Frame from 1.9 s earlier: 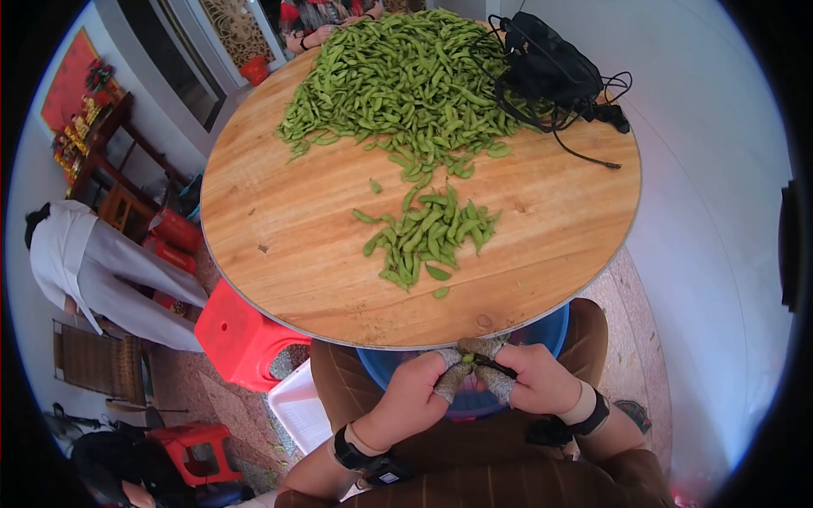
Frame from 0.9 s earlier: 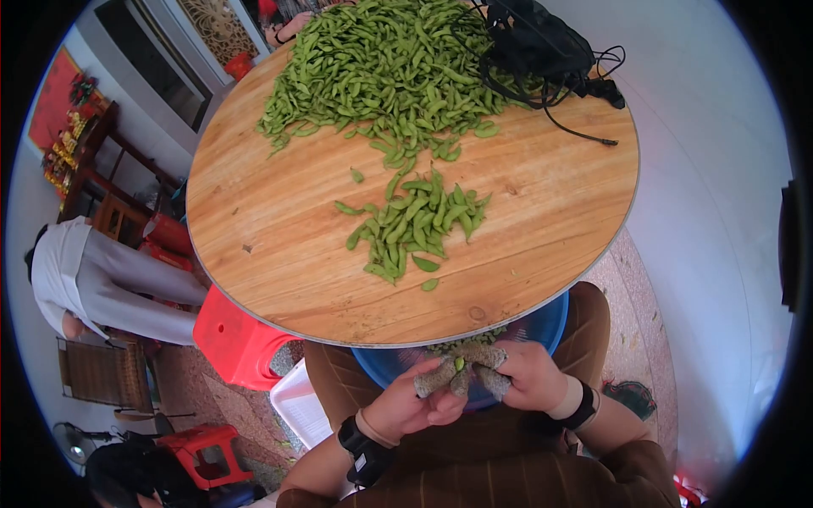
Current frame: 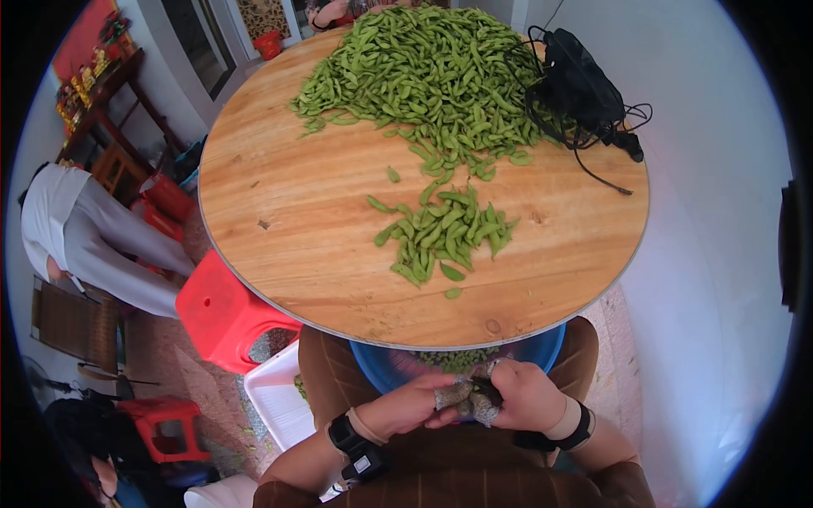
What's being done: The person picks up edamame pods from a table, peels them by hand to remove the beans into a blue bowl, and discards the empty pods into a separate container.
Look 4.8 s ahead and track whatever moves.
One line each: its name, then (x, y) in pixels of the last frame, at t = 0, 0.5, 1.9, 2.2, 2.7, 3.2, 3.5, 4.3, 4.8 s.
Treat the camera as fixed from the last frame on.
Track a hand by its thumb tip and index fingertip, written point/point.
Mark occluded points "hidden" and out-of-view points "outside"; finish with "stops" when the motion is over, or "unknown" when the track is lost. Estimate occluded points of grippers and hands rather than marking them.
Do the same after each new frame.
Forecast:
small black peeling tool: (486, 389) (473, 374) (479, 307) (498, 333) (501, 359) (504, 380) (505, 387) (484, 382) (492, 377)
green edamame pod: (473, 389) (442, 382) hidden hidden hidden hidden hidden hidden hidden
short green edamame pod: (452, 293) (452, 293) hidden (469, 353) (469, 349) (474, 374) (475, 380) (464, 388) (347, 384)
left hand: (463, 390)/(472, 404) (430, 392)/(440, 402) (424, 353)/(429, 336) (459, 360)/(465, 369) (457, 361)/(467, 355) (468, 385)/(479, 387) (463, 380)/(482, 386) (463, 382)/(468, 395) (328, 383)/(342, 390)
right hand: (473, 408)/(486, 386) (472, 391)/(465, 369) (469, 325)/(478, 313) (486, 356)/(476, 338) (498, 380)/(481, 362) (494, 391)/(479, 370) (491, 398)/(480, 370) (478, 394)/(488, 381) (497, 387)/(489, 370)

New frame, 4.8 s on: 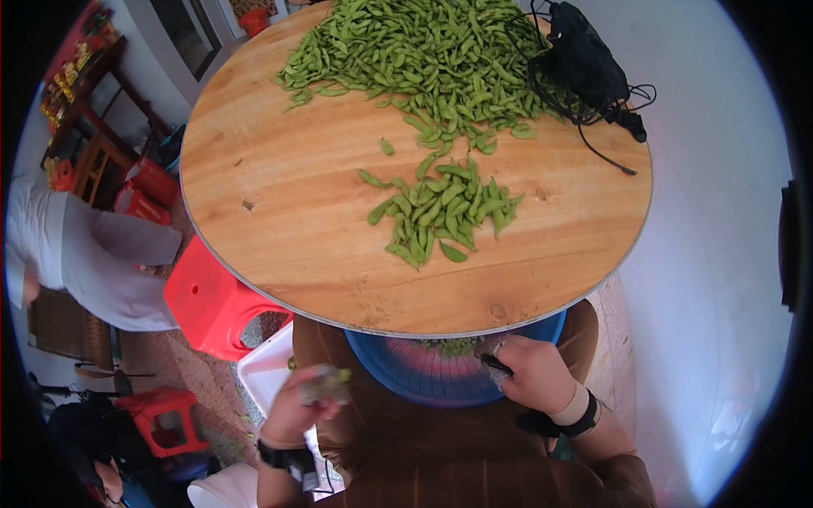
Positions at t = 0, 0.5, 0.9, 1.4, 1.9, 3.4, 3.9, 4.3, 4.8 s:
small black peeling tool: (495, 364) (456, 272) (485, 289) (526, 315) (536, 331) (537, 354) (506, 380) (468, 378) (508, 311)
green edamame pod: (452, 253) (450, 252) (469, 276) (492, 306) (497, 322) (506, 366) (476, 385) (451, 379) hidden
left hand: (323, 375)/(338, 382) (337, 361)/(333, 350) (438, 316)/(452, 284) (475, 325)/(484, 315) (481, 343)/(492, 322) (495, 369)/(510, 360) (458, 386)/(475, 382) (438, 378)/(454, 377) (278, 385)/(266, 383)
right hand: (500, 375)/(492, 357) (470, 280)/(463, 259) (485, 299)/(481, 280) (524, 341)/(508, 305) (532, 356)/(513, 321) (524, 369)/(519, 349) (487, 400)/(487, 379) (465, 390)/(474, 377) (496, 323)/(504, 309)

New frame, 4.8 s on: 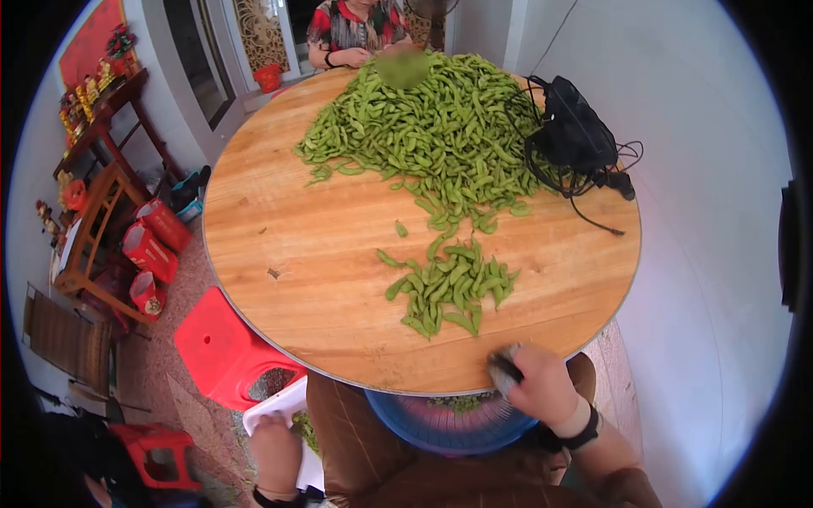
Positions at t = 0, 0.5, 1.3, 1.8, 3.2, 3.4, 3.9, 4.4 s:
small black peeling tool: (506, 367) (507, 336) (513, 403) (519, 406) (495, 410) (496, 358) (500, 403) (500, 404)
green edamame pod: (476, 316) (477, 330) (476, 390) (490, 403) (379, 428) hidden hidden hidden
green edamame pod: (459, 320) (459, 320) (459, 320) (459, 320) (459, 320) (459, 320) (463, 377) (479, 391)
left hand: (294, 432)/(282, 429) (403, 456)/(415, 447) (459, 406)/(477, 390) (472, 418)/(484, 401) (377, 440)/(372, 442) (314, 439)/(294, 434) (458, 397)/(469, 387) (469, 413)/(476, 395)
right hand: (496, 377)/(502, 366) (488, 348)/(496, 334) (511, 420)/(505, 393) (512, 418)/(502, 395) (498, 423)/(495, 405) (492, 366)/(501, 346) (489, 418)/(494, 385) (498, 421)/(486, 399)

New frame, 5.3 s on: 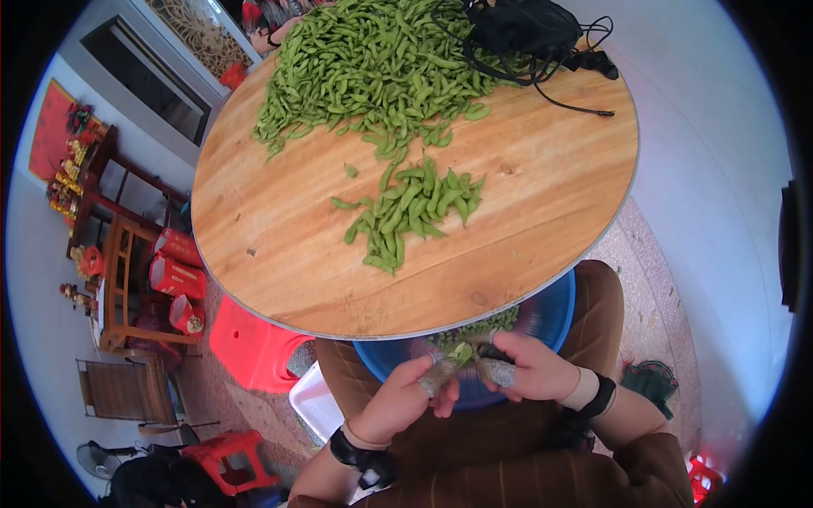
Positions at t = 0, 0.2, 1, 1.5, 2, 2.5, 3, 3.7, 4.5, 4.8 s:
small black peeling tool: (493, 353) (486, 350) (466, 361) (472, 355) (401, 268) (423, 269) (465, 323) (474, 347) (482, 347) (479, 359)
green edamame pod: (462, 353) (465, 360) (451, 383) (348, 386) hidden hidden hidden hidden hidden hidden
green edamame pod: hidden hidden hidden hidden hidden (415, 264) (442, 362) (445, 341) (452, 346) (449, 363)
left hand: (449, 378)/(459, 372) (447, 384)/(469, 372) (449, 393)/(457, 398) (347, 406)/(346, 404) (346, 375)/(338, 364) (374, 360)/(375, 335) (433, 381)/(444, 356) (430, 357)/(438, 338) (435, 371)/(444, 346) (434, 365)/(451, 354)
right hand: (483, 377)/(480, 365) (476, 375)/(488, 351) (454, 383)/(461, 365) (465, 372)/(470, 356) (400, 279)/(405, 258) (418, 282)/(424, 267) (445, 346)/(448, 324) (475, 366)/(452, 343) (484, 366)/(463, 360) (465, 377)/(444, 356)

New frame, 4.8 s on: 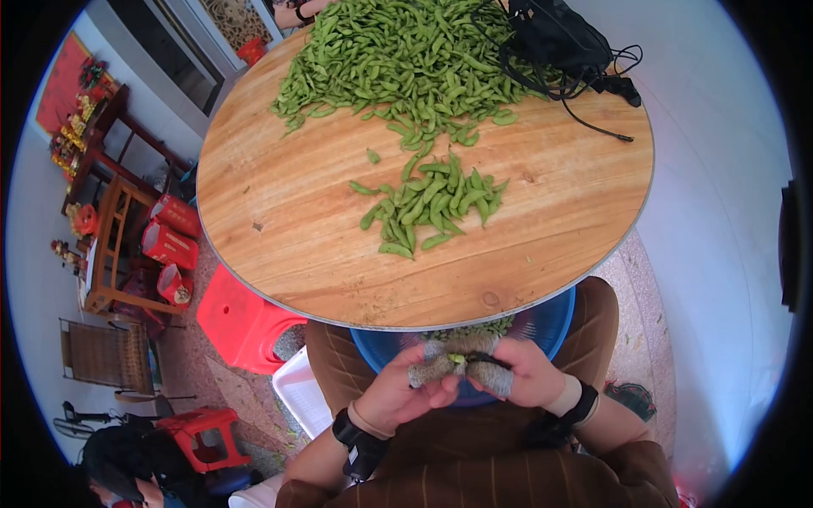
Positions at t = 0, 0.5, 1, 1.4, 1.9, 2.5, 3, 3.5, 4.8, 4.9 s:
small black peeling tool: (488, 359) (494, 357) (466, 316) (439, 272) (478, 330) (495, 353) (479, 363) (440, 307) (480, 341) (477, 352)
green edamame pod: (457, 361) (462, 351) (321, 386) hidden hidden hidden hidden hidden hidden hidden
green edamame pod: (434, 241) (434, 241) (434, 241) (442, 280) (452, 330) (466, 355) (458, 371) (315, 377) hidden hidden
green edamame pod: (396, 249) (396, 249) (396, 249) (396, 249) (396, 249) (396, 249) (396, 249) (396, 249) (455, 338) (455, 361)
left hand: (442, 361)/(459, 351) (448, 358)/(459, 355) (322, 388)/(315, 377) (344, 369)/(349, 354) (431, 350)/(445, 348) (446, 359)/(464, 355) (437, 368)/(450, 372) (335, 395)/(325, 386) (441, 364)/(447, 344) (437, 378)/(453, 373)
right hand: (472, 376)/(454, 353) (482, 371)/(478, 344) (456, 331)/(455, 316) (444, 284)/(451, 267) (466, 343)/(456, 325) (484, 371)/(460, 355) (463, 378)/(463, 359) (435, 321)/(434, 302) (465, 360)/(454, 324) (483, 373)/(451, 357)

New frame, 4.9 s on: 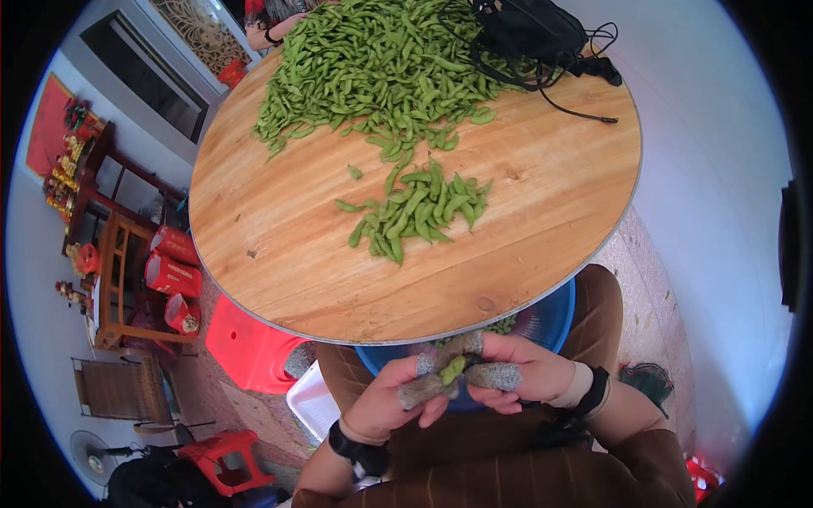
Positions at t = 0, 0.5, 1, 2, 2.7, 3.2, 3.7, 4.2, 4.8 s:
small black peeling tool: (473, 359) (477, 358) (485, 353) (458, 202) (476, 336) (483, 343) (494, 356) (475, 359) (485, 365)
green edamame pod: (452, 370) (455, 356) (465, 357) hidden hidden hidden hidden hidden hidden
green edamame pod: hidden hidden hidden hidden (442, 324) (461, 349) (463, 353) (465, 376) (470, 394)
left hand: (435, 388)/(451, 382) (443, 375)/(442, 356) (447, 381)/(455, 368) (374, 387)/(365, 366) (438, 351)/(450, 329) (455, 379)/(454, 358) (462, 371)/(459, 361) (460, 389)/(470, 390) (462, 409)/(466, 415)
right hand: (479, 381)/(447, 366) (475, 378)/(459, 355) (482, 372)/(486, 351) (466, 210)/(466, 196) (481, 363)/(457, 316) (490, 375)/(466, 358) (492, 370)/(475, 351) (482, 374)/(486, 356) (471, 391)/(475, 388)

